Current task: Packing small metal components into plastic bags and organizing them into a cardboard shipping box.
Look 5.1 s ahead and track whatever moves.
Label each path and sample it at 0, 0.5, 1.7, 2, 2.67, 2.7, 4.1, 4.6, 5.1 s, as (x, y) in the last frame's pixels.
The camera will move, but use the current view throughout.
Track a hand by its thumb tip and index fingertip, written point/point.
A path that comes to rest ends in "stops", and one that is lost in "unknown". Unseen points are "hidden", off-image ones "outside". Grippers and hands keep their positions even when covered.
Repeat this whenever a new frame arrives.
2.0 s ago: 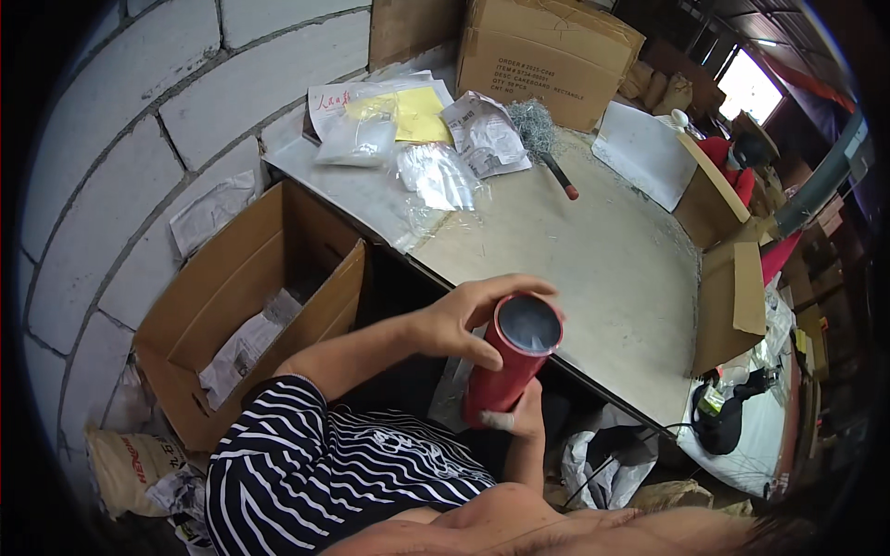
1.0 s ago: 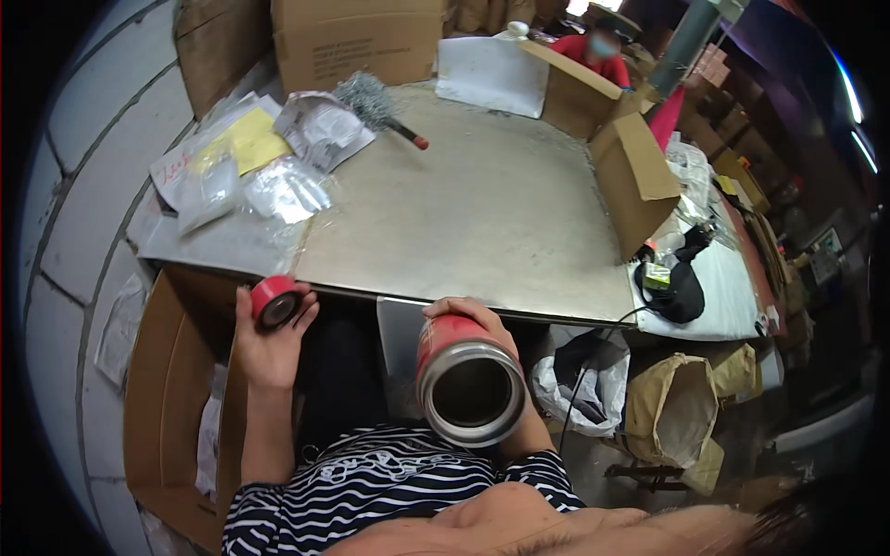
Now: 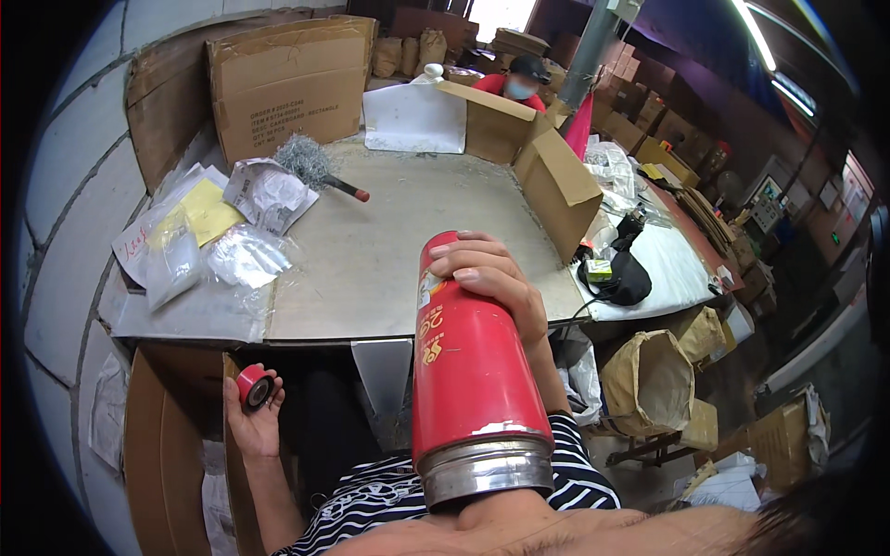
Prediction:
red thermos bottle: (473, 368) (480, 362) (369, 368) (349, 404) (340, 389) (336, 397) (110, 286) (117, 277) (125, 267)
red thermos lid with dark top: (256, 388) (255, 388) (354, 311) (339, 336) (305, 321) (297, 329) (91, 257) (98, 250) (107, 240)
metal scoop with red-tipped handle: (345, 188) (345, 188) (345, 188) (345, 188) (345, 188) (345, 188) (345, 188) (351, 194) (465, 249)
crumpled newspaper sheet: (270, 196) (270, 196) (270, 196) (270, 196) (270, 196) (270, 196) (270, 196) (270, 196) (334, 216)
tangled clump of metal pins: (303, 161) (303, 161) (303, 161) (303, 161) (303, 161) (303, 161) (303, 161) (309, 166) (403, 200)
left hand: (226, 380)/(255, 366) (229, 375)/(258, 364) (372, 351)/(338, 304) (287, 404)/(354, 383) (345, 383)/(334, 324) (318, 395)/(332, 339) (121, 288)/(108, 287) (124, 281)/(114, 284) (138, 286)/(127, 281)
right hand: (432, 340)/(455, 276) (429, 317)/(462, 246) (365, 414)/(355, 357) (367, 442)/(340, 405) (358, 436)/(330, 385) (362, 442)/(329, 393) (376, 267)/(369, 254) (364, 206)/(366, 205) (471, 264)/(471, 258)

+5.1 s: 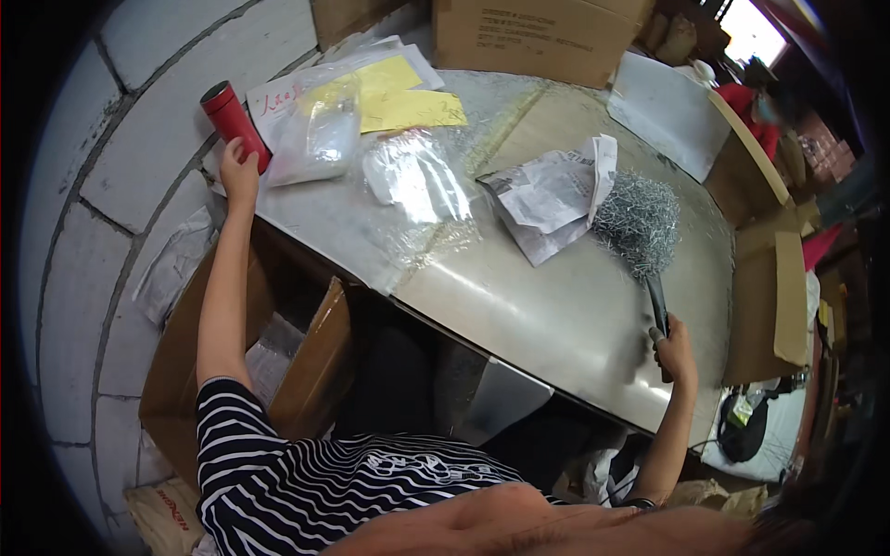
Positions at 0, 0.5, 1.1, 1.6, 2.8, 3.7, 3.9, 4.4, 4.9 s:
metal scoop with red-tipped handle: (659, 313) (647, 375) (687, 379) (651, 379) (691, 292) (690, 288) (698, 291) (702, 300) (670, 226)
crumpled newspaper sheet: (552, 199) (560, 236) (634, 165) (579, 205) (700, 132) (727, 164) (733, 177) (746, 181) (685, 99)
tangled clump of metal pins: (637, 222) (644, 291) (717, 251) (657, 289) (753, 197) (739, 215) (750, 226) (745, 243) (704, 152)
left hand: (256, 151)/(244, 140) (578, 272)/(578, 212) (638, 213)/(628, 170) (610, 221)/(588, 189) (683, 139)/(707, 117) (706, 152)/(732, 134) (713, 165)/(738, 151) (726, 172)/(749, 159) (679, 76)/(700, 56)
right hand: (652, 329)/(656, 320) (639, 400)/(643, 387) (676, 385)/(668, 368) (635, 391)/(633, 377) (675, 289)/(670, 301) (678, 290)/(670, 303) (685, 292)/(676, 307) (689, 300)/(680, 317) (653, 226)/(645, 243)

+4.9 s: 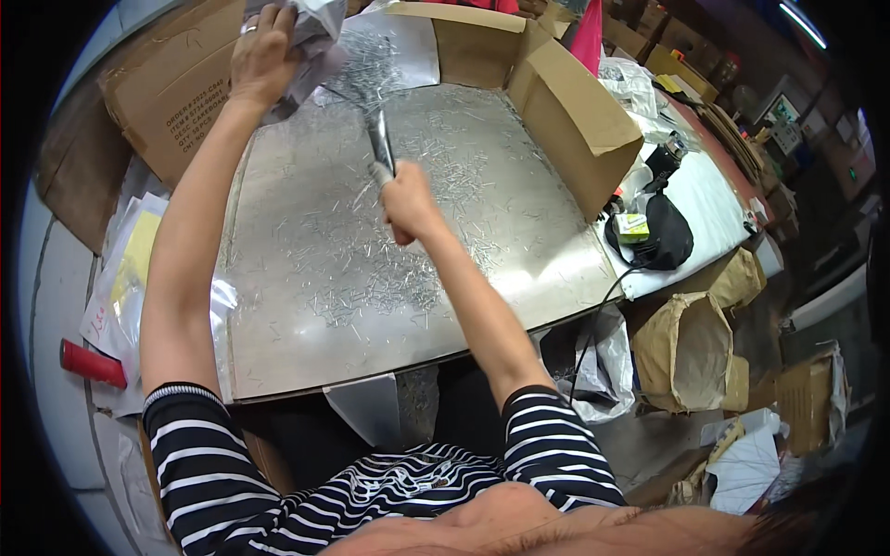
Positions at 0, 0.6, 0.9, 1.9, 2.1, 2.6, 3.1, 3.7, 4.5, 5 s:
metal scoop with red-tipped handle: (384, 156) (348, 188) (304, 147) (262, 215) stops
crumpled newspaper sheet: (305, 53) (276, 66) (215, 92) (194, 215) (180, 224) stops
tangled clump of metal pins: (364, 69) (310, 108) (275, 61) (223, 171) stops
small clear plastic bag: hidden hidden hidden hidden hidden hidden (221, 353) (222, 335) (349, 421) (401, 451)
left hand: (287, 42)/(286, 10) (246, 67)/(238, 36) (202, 76)/(186, 38) (186, 209)/(182, 194) (186, 265)/(188, 244) (242, 439)/(247, 411) (276, 396)/(247, 378) (263, 341)/(237, 319) (350, 405)/(351, 401) (385, 447)/(376, 441)
right hand: (374, 169)/(382, 188) (339, 201)/(351, 219) (295, 164)/(311, 178) (409, 207)/(408, 202) (554, 225)/(563, 212) (523, 279)/(516, 252) (481, 315)/(490, 286) (393, 312)/(381, 281) (364, 399)/(355, 375) (421, 426)/(416, 423)

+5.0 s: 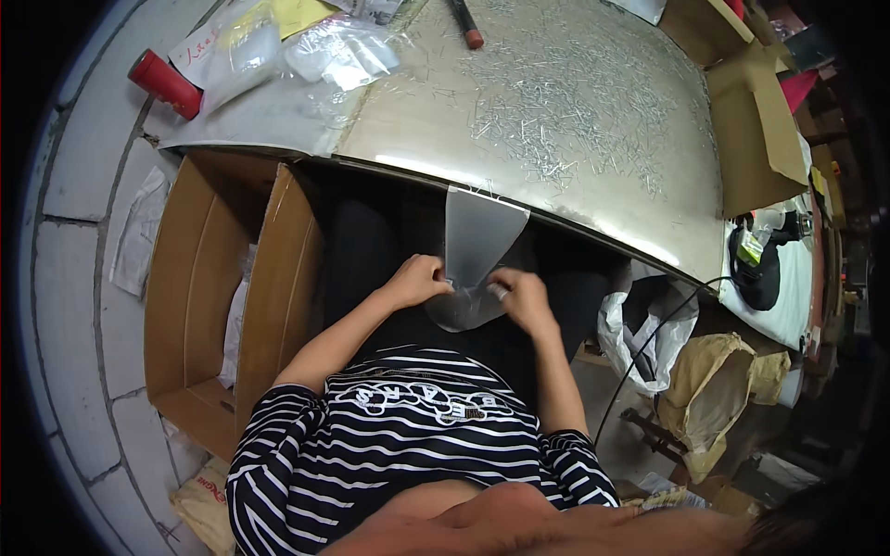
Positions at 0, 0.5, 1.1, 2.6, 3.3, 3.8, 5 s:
small clear plastic bag: (467, 299) (454, 286) (463, 286) (723, 224) (722, 232) stops
small clear plastic bag: hidden hidden hidden hidden (370, 75) (368, 78) (442, 313)
left hand: (448, 288)/(441, 278) (458, 246)/(467, 246) (437, 240)/(475, 267) (425, 246)/(446, 251) (388, 122)/(368, 89) (390, 107)/(367, 75) (442, 295)/(443, 294)
right hand: (498, 287)/(495, 281) (535, 179)/(528, 153) (519, 259)/(508, 235) (728, 230)/(730, 225) (587, 142)/(601, 123) (560, 159)/(567, 131) (447, 304)/(450, 294)

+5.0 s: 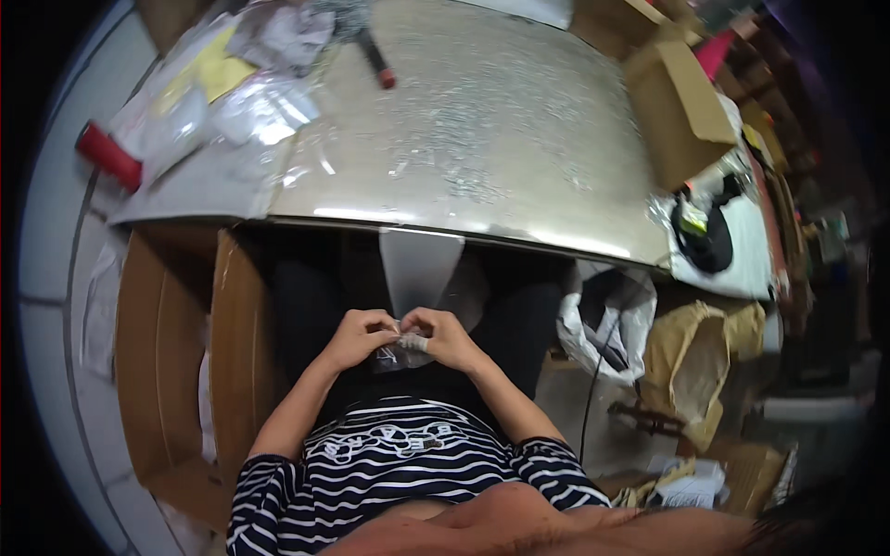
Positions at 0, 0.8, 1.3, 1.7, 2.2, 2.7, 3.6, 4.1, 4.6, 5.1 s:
small clear plastic bag: (399, 353) (412, 317) (408, 311) (414, 319) (412, 337) (407, 338) (656, 218) (648, 225) stops
small clear plastic bag: (306, 157) (306, 157) (306, 157) (306, 157) (306, 157) (306, 157) (306, 157) (306, 157) (329, 211) (406, 322)
left hand: (395, 336)/(396, 335) (404, 301)/(400, 283) (370, 277)/(410, 295) (361, 281)/(406, 313) (415, 343)/(422, 319) (412, 355)/(425, 320) (432, 329)/(441, 330) (367, 261)/(373, 260) (325, 229)/(327, 211) (411, 293)/(409, 292)
right hand: (402, 343)/(402, 334) (482, 191)/(487, 164) (472, 186)/(472, 167) (442, 258)/(433, 231) (435, 333)/(415, 316) (454, 304)/(445, 295) (660, 225)/(661, 219) (541, 200)/(540, 178) (455, 176)/(436, 147) (420, 301)/(423, 292)

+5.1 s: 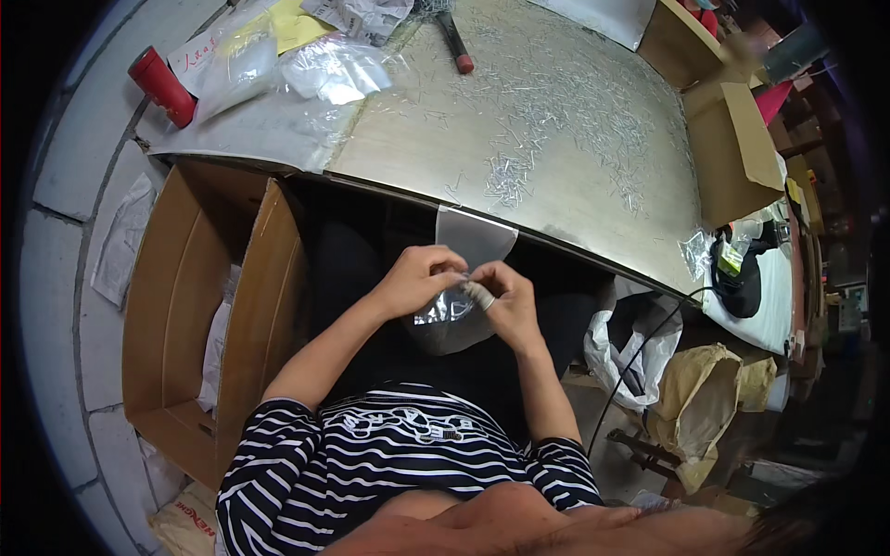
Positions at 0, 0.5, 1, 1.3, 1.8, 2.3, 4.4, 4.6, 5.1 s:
small clear plastic bag: (448, 303) (437, 339) (443, 310) (444, 306) (450, 312) (445, 328) (678, 235) stops
small clear plastic bag: hidden hidden hidden hidden hidden hidden (397, 145) (412, 179) (441, 322)
left hand: (457, 276)/(455, 275) (428, 346)/(424, 338) (441, 285)/(440, 264) (448, 275)/(457, 273) (431, 272)/(463, 290) (448, 329)/(455, 319) (399, 199)/(393, 162) (394, 186)/(393, 180) (441, 299)/(447, 299)
right hand: (464, 285)/(469, 277) (452, 342)/(451, 337) (537, 170)/(536, 154) (513, 170)/(514, 147) (517, 271)/(511, 251) (461, 322)/(447, 304) (531, 178)/(538, 147) (531, 193)/(528, 164) (455, 304)/(459, 267)

